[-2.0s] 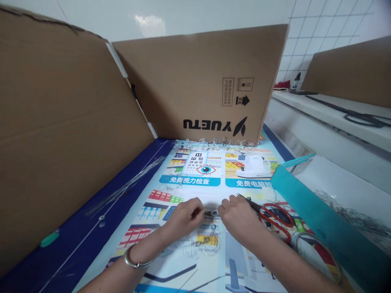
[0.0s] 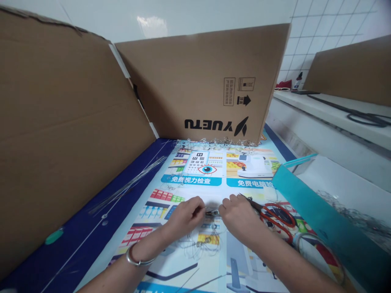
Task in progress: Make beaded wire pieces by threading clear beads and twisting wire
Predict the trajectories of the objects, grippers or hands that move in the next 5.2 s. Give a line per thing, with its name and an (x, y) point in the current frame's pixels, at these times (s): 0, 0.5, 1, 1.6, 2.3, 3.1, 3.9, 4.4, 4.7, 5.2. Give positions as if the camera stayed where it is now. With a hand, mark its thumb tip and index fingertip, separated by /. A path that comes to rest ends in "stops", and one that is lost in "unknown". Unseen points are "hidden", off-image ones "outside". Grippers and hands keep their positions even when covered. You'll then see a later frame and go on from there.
yellow-handled needle-nose pliers: (219, 212) (219, 212) (225, 207) (217, 232) (226, 230) (222, 233) (221, 234) (225, 230) stops
wire ring with clear beads: (203, 231) (202, 231) (202, 226) (199, 225) (201, 220) (202, 228) stops
left hand: (201, 210)/(203, 211) (201, 210)/(203, 211) (199, 208)/(201, 209) (195, 202)/(196, 203) (199, 204)/(200, 206) (208, 211)/(211, 213) (206, 209)/(207, 215) (205, 209)/(210, 214) (202, 206)/(207, 212) (202, 207)/(206, 212)
right hand: (228, 213)/(226, 216) (228, 213)/(226, 216) (227, 209)/(229, 210) (219, 232)/(213, 228) (229, 231)/(221, 225) (226, 229)/(221, 229) (226, 228)/(223, 231) (229, 225)/(228, 228) (228, 224)/(222, 222) (229, 223)/(220, 216)

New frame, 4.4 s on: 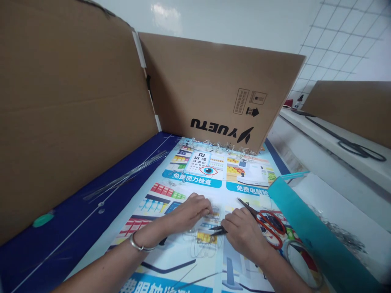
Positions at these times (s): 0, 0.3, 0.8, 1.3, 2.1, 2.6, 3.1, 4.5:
yellow-handled needle-nose pliers: (224, 230) (223, 230) (224, 227) (227, 213) (222, 210) stops
left hand: (210, 209)/(212, 214) (207, 206)/(210, 212) (207, 207)/(209, 212) (204, 207)/(206, 210) (197, 204)/(202, 207) stops
right hand: (228, 226)/(226, 229) (227, 226)/(221, 223) (229, 225)/(221, 217) (228, 216)/(227, 207) (225, 212)/(224, 210) stops

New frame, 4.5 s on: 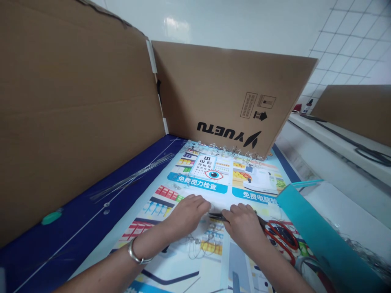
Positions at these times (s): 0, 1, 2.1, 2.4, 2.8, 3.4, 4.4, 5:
wire ring with clear beads: (203, 232) (203, 232) (204, 234) (205, 235) (205, 235) (202, 223) (201, 224) (201, 228)
left hand: (202, 210)/(205, 212) (202, 209)/(206, 213) (203, 211)/(206, 215) (203, 212)/(207, 216) (202, 213)/(209, 216) (202, 203)/(208, 204) (202, 206)/(208, 207) (205, 211)/(212, 210)
right hand: (228, 220)/(227, 219) (228, 221)/(226, 219) (228, 222)/(228, 223) (229, 224)/(230, 225) (229, 225)/(231, 229) (226, 218)/(223, 211) stops

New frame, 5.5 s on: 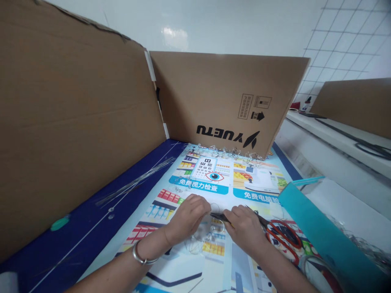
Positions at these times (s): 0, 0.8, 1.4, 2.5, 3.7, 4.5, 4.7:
yellow-handled needle-nose pliers: (227, 217) (227, 218) (227, 218) (233, 212) (243, 212) stops
wire ring with clear beads: (202, 230) (201, 229) (202, 229) (202, 226) (209, 229) stops
left hand: (205, 212)/(212, 212) (206, 210)/(211, 211) (206, 211)/(211, 212) (203, 204)/(205, 205) (201, 228)/(210, 210) (208, 254)/(218, 229) (208, 254)/(218, 231)
right hand: (227, 220)/(226, 216) (228, 221)/(226, 217) (228, 221)/(227, 219) (230, 212)/(231, 205) (227, 222)/(226, 222) (226, 216)/(225, 221) (224, 214)/(223, 218)

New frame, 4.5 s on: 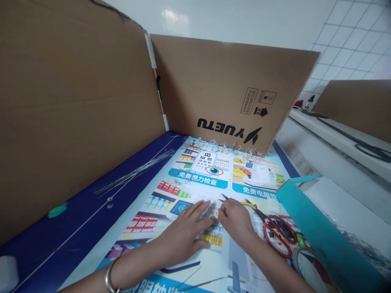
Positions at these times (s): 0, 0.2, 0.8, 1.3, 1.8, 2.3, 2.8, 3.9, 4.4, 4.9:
wire ring with clear beads: (209, 220) (209, 220) (201, 219) (193, 223) (199, 218) (204, 213) (209, 216) stops
left hand: (207, 244)/(217, 221) (208, 245)/(218, 223) (191, 207)/(199, 197) (181, 194)/(188, 190) (193, 207)/(201, 199) (199, 219)/(204, 203) (199, 218)/(203, 204) (189, 212)/(197, 200) (187, 216)/(199, 204) (189, 220)/(198, 204)
right hand: (225, 210)/(224, 214) (223, 208)/(222, 212) (223, 207)/(219, 205) (201, 234)/(200, 207) (202, 232)/(210, 197) (201, 231)/(215, 194) (223, 212)/(224, 196) (227, 214)/(223, 201) (225, 218)/(222, 207) (223, 221)/(222, 208)

